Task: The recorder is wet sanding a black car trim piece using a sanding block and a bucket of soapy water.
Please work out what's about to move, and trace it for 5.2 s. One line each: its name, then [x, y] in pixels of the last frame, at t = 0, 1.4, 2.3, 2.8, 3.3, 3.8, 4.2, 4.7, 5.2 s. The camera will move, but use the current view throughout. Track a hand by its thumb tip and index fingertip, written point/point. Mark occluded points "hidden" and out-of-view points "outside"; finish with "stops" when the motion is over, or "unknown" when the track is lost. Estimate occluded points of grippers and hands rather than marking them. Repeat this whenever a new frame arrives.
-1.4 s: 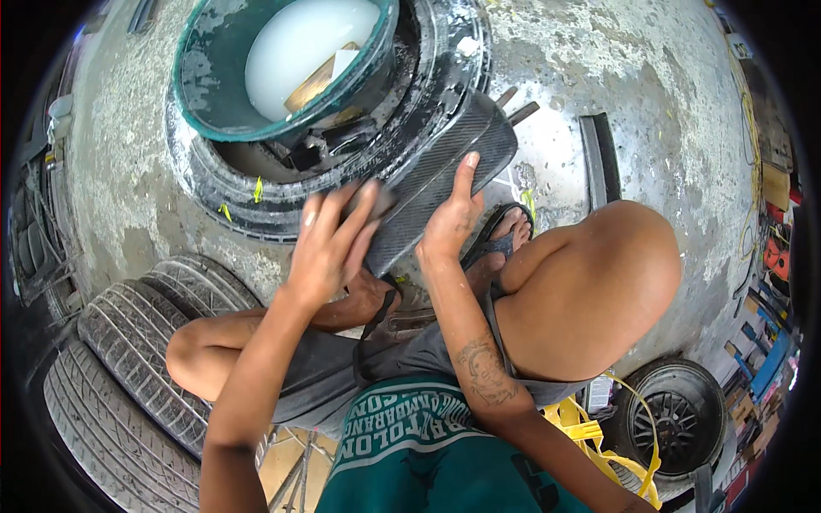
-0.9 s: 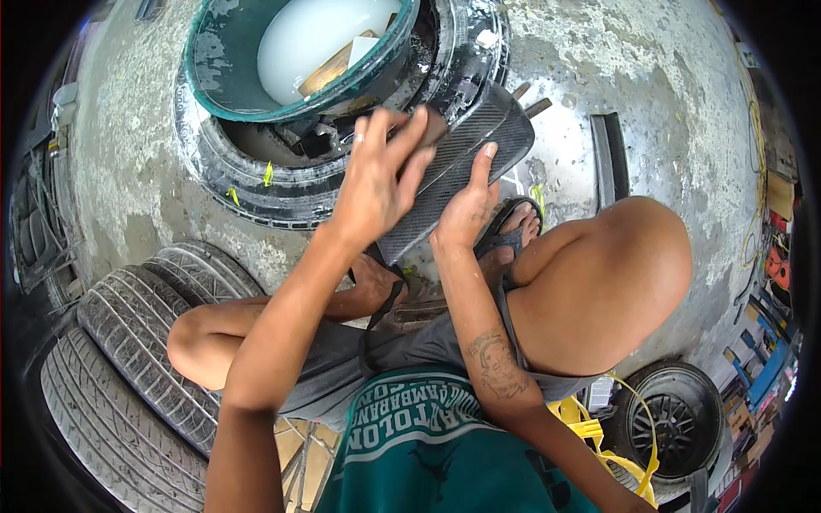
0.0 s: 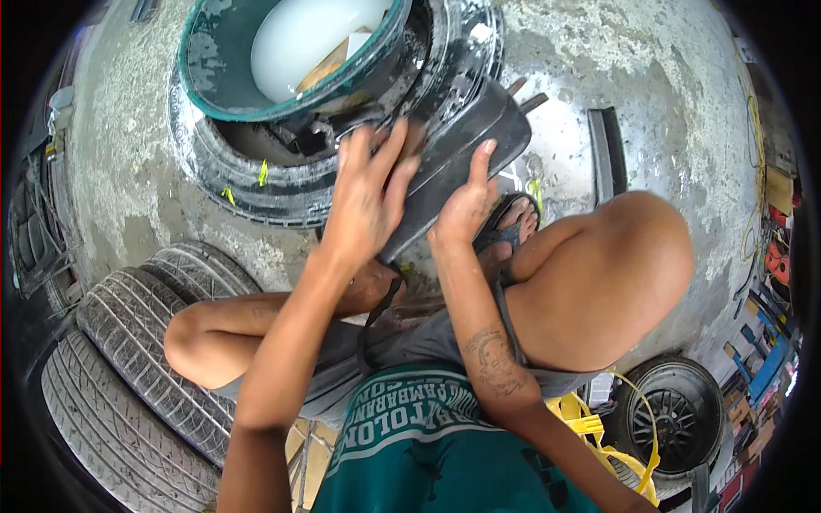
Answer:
black carbon-fiber trim piece: [452, 164] [444, 165] [460, 160] [453, 154] [455, 156] [463, 141] [446, 139] [436, 140] [442, 145]
brown sanding block with sandpaper: [402, 141] outside [420, 162] [380, 122] [356, 219] [415, 146] [307, 227] [425, 208] [427, 196]
small white soap piece: [480, 32] [480, 32] [480, 32] [480, 32] [480, 32] [480, 32] [480, 32] [480, 32] [504, 32]
left hand: [405, 170]/[402, 128] [347, 2]/outside [416, 183]/[435, 137] [391, 139]/[377, 107] [368, 231]/[354, 189] [401, 177]/[415, 137] [325, 233]/[305, 195] [433, 227]/[423, 186] [435, 213]/[413, 171]
right hand: [495, 143]/[465, 139] [512, 151]/[471, 150] [514, 148]/[468, 141] [496, 124]/[485, 121] [488, 125]/[481, 120] [483, 119]/[485, 115] [497, 114]/[507, 116] [484, 129]/[487, 128] [506, 35]/[517, 17]

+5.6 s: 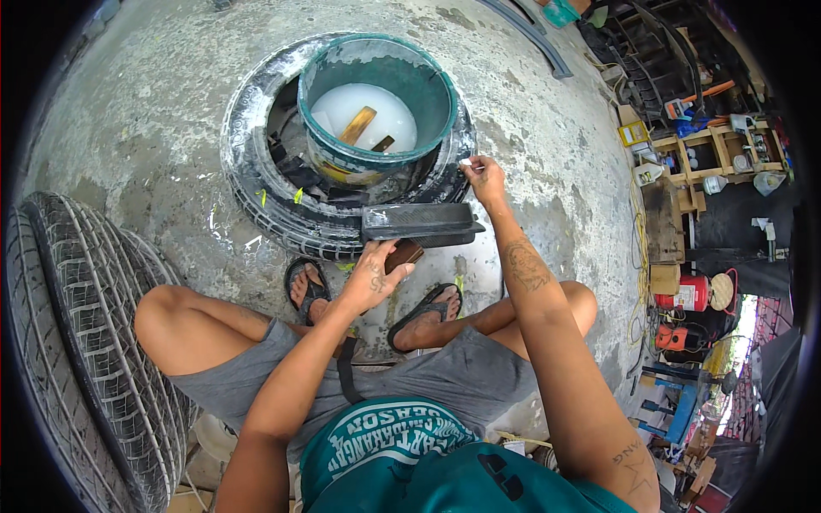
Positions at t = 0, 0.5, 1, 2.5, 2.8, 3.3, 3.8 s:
black carbon-fiber trim piece: [419, 224] [419, 222] [419, 223] [417, 223] [437, 237] [426, 228] [433, 227]
brown sanding block with sandpaper: [403, 255] [404, 253] [405, 251] [399, 254] [402, 288] [383, 239] [403, 227]
small white soap piece: [466, 163] [384, 208] [378, 210] [465, 174] stops
left hand: [410, 268]/[396, 237] [412, 267]/[395, 238] [412, 267]/[399, 237] [407, 268]/[396, 236] [406, 299]/[405, 268] [375, 250]/[401, 227] [389, 242]/[416, 226]
right hand: [458, 167]/[468, 161] [385, 216]/[394, 203] [380, 214]/[391, 204] [458, 221]/[443, 225] [474, 225]/[467, 218] [467, 210]/[461, 209] [479, 215]/[460, 211]

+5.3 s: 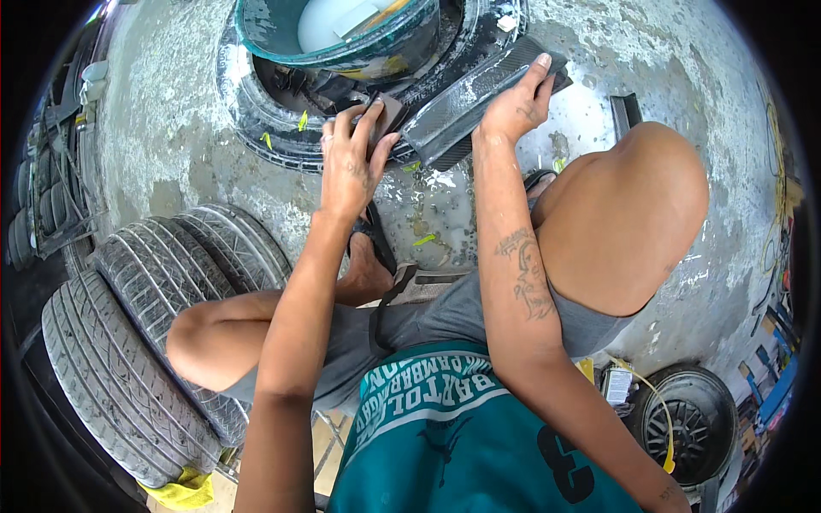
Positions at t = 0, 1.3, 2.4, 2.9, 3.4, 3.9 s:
brown sanding block with sandpaper: [381, 121] [412, 115] [405, 134] [402, 127] [426, 109] [400, 131]
left hand: [395, 137]/[383, 99] [404, 147]/[419, 107] [402, 151]/[426, 115] [401, 153]/[412, 110] [410, 145]/[439, 108] [398, 147]/[427, 115]
right hand: [550, 59]/[547, 67] [531, 60]/[551, 70] [540, 62]/[550, 73] stops

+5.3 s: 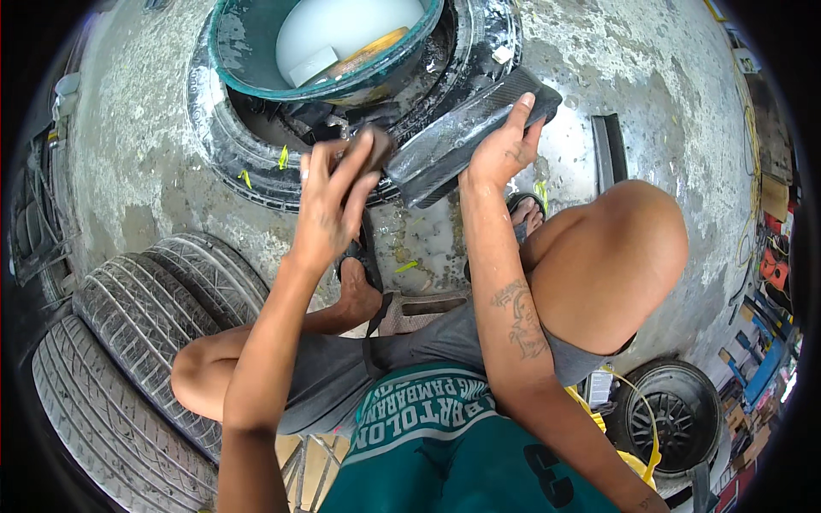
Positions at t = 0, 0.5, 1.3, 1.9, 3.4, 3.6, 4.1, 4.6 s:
brown sanding block with sandpaper: [369, 151] [387, 171] [408, 148] [387, 170] [314, 112] [379, 176] [447, 123] [442, 130]
left hand: [377, 176]/[381, 133] [390, 181]/[419, 147] [397, 174]/[426, 138] [388, 186]/[414, 151] [338, 124]/[322, 67] [385, 195]/[393, 152] [418, 159]/[456, 124] [429, 150]/[462, 121]
right hand: [528, 97]/[530, 106] [525, 97]/[530, 102] [525, 98]/[527, 104] [530, 100]/[531, 104] [531, 102]/[529, 105] [526, 97]/[524, 99] [527, 102]/[522, 102] [541, 112]/[510, 98]

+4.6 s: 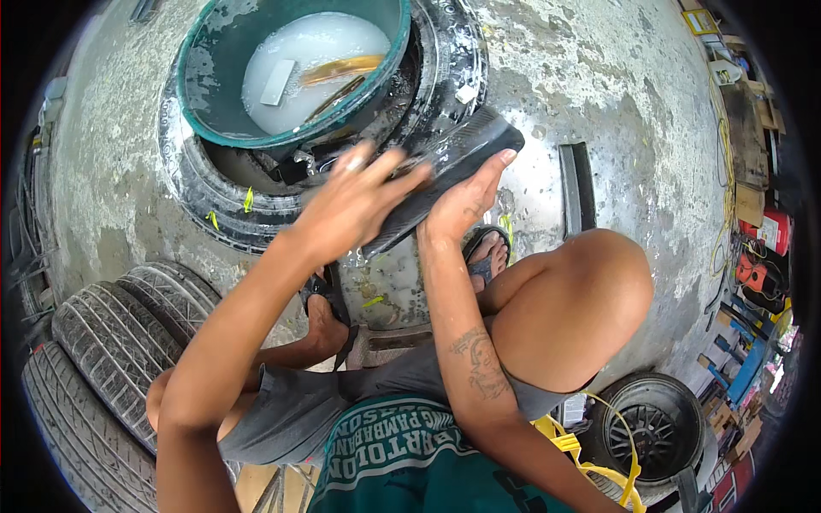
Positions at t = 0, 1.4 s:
brown sanding block with sandpaper: [404, 174] [424, 153]
left hand: [390, 195]/[423, 165] [407, 183]/[441, 155]

